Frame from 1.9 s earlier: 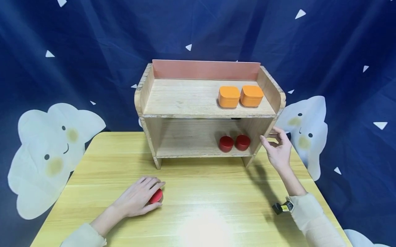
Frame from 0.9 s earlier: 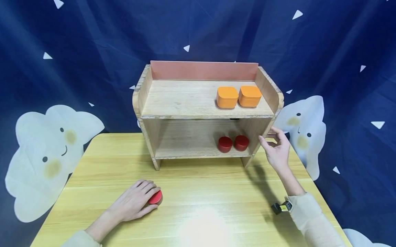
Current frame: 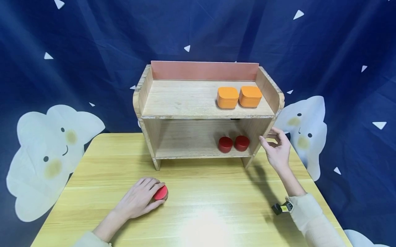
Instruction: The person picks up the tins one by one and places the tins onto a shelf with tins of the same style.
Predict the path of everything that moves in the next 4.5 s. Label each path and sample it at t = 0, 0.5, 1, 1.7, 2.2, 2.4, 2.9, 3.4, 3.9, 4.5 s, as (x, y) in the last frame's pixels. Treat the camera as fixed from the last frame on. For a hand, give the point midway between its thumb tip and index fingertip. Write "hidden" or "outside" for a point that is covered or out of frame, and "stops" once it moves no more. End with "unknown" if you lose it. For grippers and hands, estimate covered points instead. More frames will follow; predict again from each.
round red tin: (160, 193) (170, 189) (180, 183) (193, 169) (198, 163) (200, 160) (208, 152) (210, 147) stops
left hand: (162, 194) (172, 190) (182, 183) (196, 169) (201, 163) (203, 161) (211, 153) (212, 147) stops

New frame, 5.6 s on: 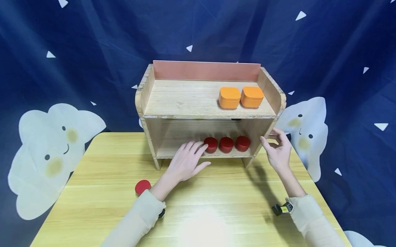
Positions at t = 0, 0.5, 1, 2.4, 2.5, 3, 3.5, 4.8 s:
left hand: (208, 155) (198, 164) (183, 173) (147, 187) (145, 187) (143, 189) (143, 190) (147, 188)

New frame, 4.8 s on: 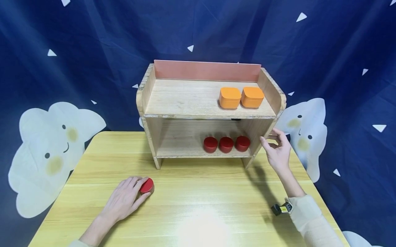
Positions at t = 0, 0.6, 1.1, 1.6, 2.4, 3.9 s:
round red tin: (147, 186) (155, 183) (168, 177) (180, 168) (191, 156) (195, 145)
left hand: (147, 187) (155, 184) (168, 179) (180, 169) (192, 157) (196, 144)

